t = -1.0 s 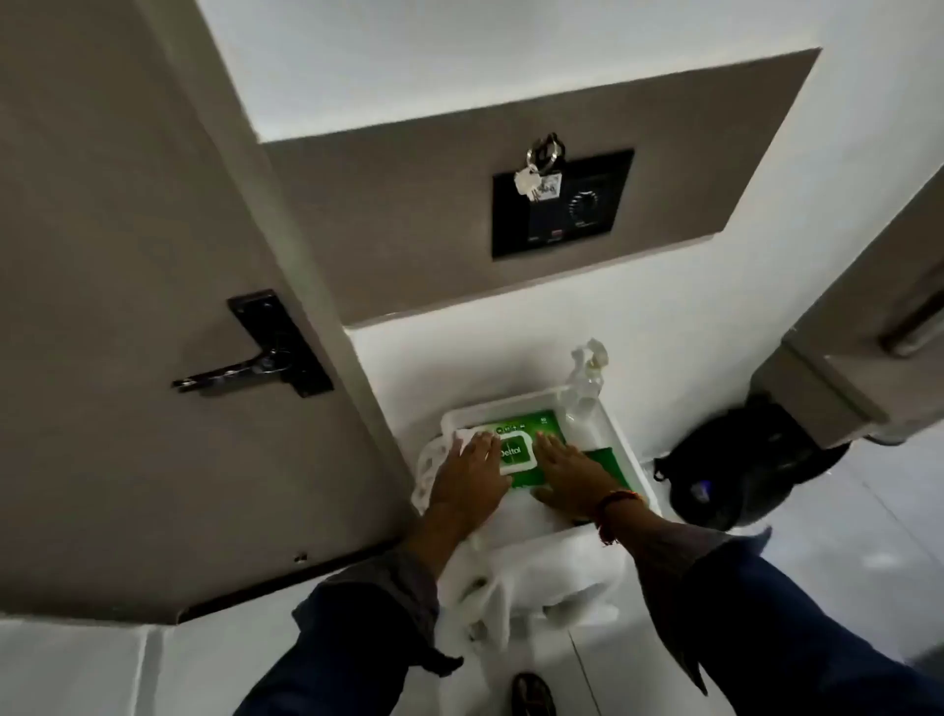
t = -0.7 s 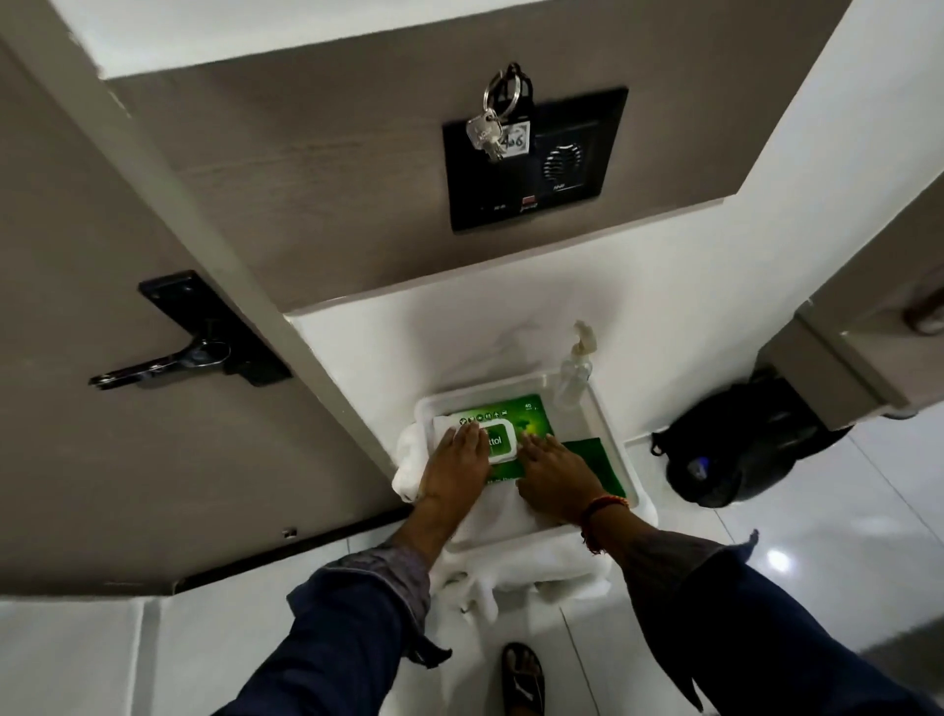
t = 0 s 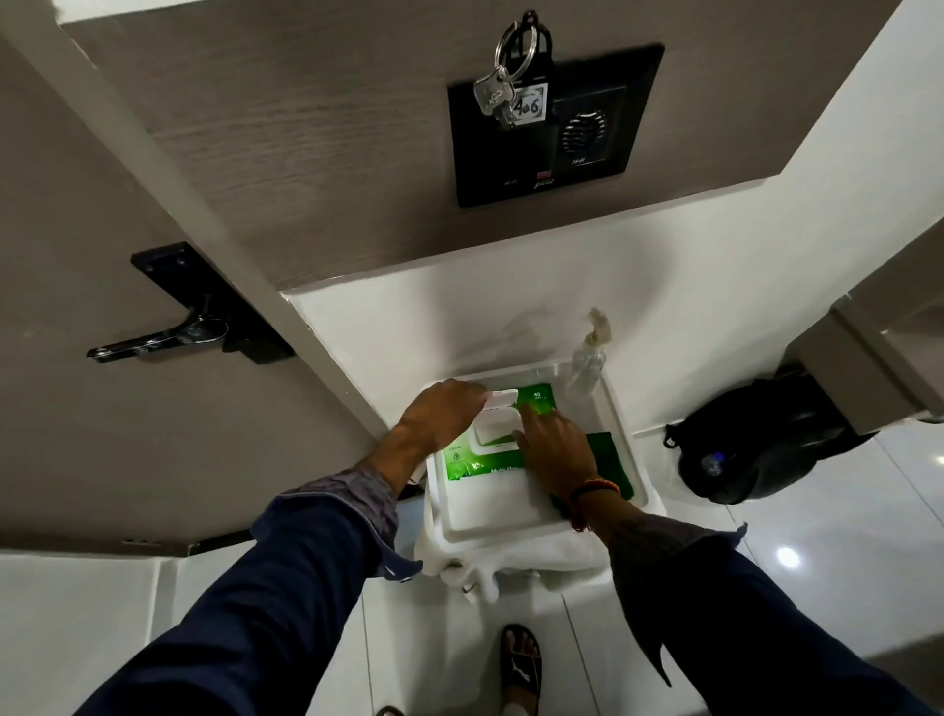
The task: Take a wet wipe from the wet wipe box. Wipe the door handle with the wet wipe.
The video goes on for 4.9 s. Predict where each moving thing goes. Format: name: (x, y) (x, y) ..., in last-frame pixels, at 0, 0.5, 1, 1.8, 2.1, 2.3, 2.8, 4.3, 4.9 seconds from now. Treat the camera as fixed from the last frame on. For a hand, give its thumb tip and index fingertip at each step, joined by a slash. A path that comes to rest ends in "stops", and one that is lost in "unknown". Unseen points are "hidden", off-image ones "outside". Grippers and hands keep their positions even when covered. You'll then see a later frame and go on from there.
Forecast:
white wet wipe: hidden (493, 443) (459, 401) (157, 393) (143, 402) (117, 412) (142, 421) (81, 372) (141, 336)
green Dettol wet wipe pack: (499, 433) (496, 434) (476, 441) stops
left hand: (474, 401)/(478, 403) (489, 411)/(487, 422) (425, 400)/(427, 412) (77, 423)/(106, 398) (75, 410)/(104, 399) (79, 403)/(96, 400) (114, 405)/(124, 405) (160, 329)/(95, 356) (180, 337)/(214, 318)
right hand: (517, 430)/(525, 405) (521, 452)/(515, 446) (479, 426)/(490, 435) (195, 405)/(179, 403) (180, 414)/(173, 404) (174, 394)/(207, 352) (163, 406)/(171, 416) (214, 229)/(140, 111) (205, 202)/(144, 89)

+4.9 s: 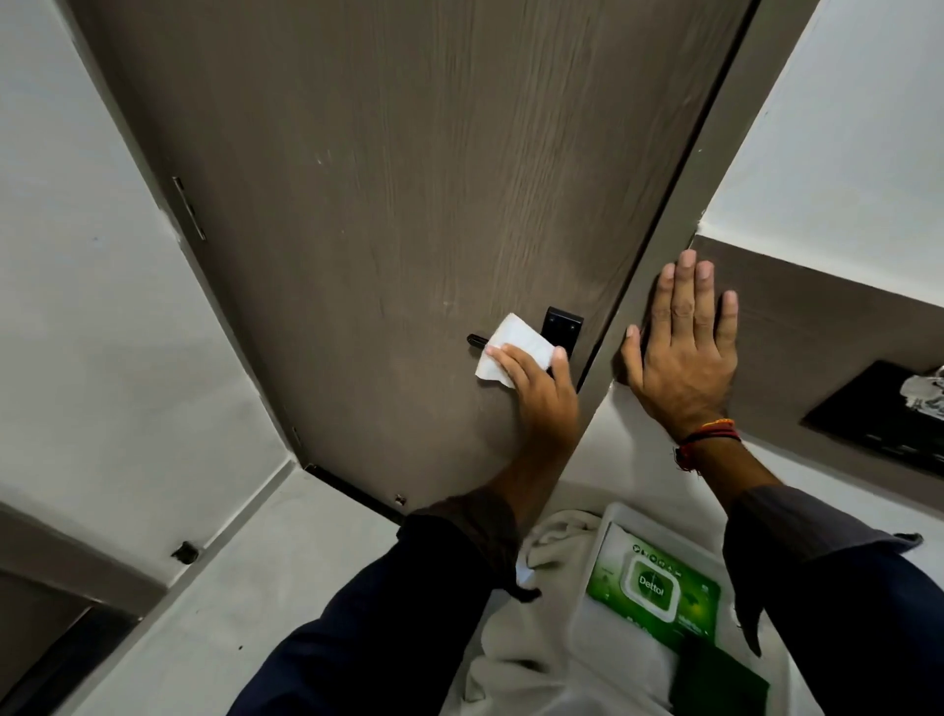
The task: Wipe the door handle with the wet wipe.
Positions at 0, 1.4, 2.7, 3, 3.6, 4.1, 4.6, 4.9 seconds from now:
white wet wipe: (513, 348) (482, 342) (545, 347) (543, 351) (496, 341) (515, 344) (523, 369) (547, 441)
left hand: (538, 365)/(553, 364) (518, 378)/(506, 345) (524, 404)/(558, 361) (530, 390)/(553, 354) (497, 382)/(509, 354) (492, 380)/(532, 345) (492, 358)/(517, 332) (535, 437)/(557, 403)
right hand: (640, 317)/(684, 263) (639, 321)/(679, 268) (635, 321)/(677, 263) (638, 326)/(680, 267) (635, 328)/(678, 267) (536, 401)/(547, 386) (519, 385)/(520, 380) (565, 447)/(559, 436)

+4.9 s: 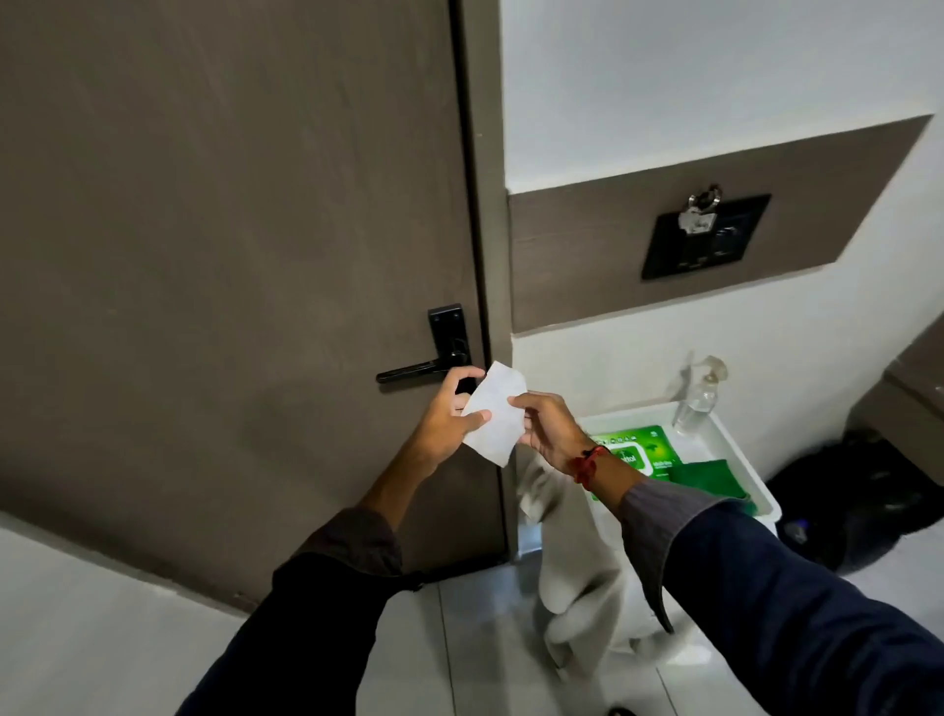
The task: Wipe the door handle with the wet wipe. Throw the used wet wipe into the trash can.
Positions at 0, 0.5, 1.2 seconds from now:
white wet wipe: (496, 412) (610, 440) (637, 481)
left hand: (486, 415)/(483, 378) (593, 431)/(602, 426) (616, 466)/(616, 470)
right hand: (510, 407)/(499, 403) (622, 448)/(620, 425) (651, 474)/(660, 473)

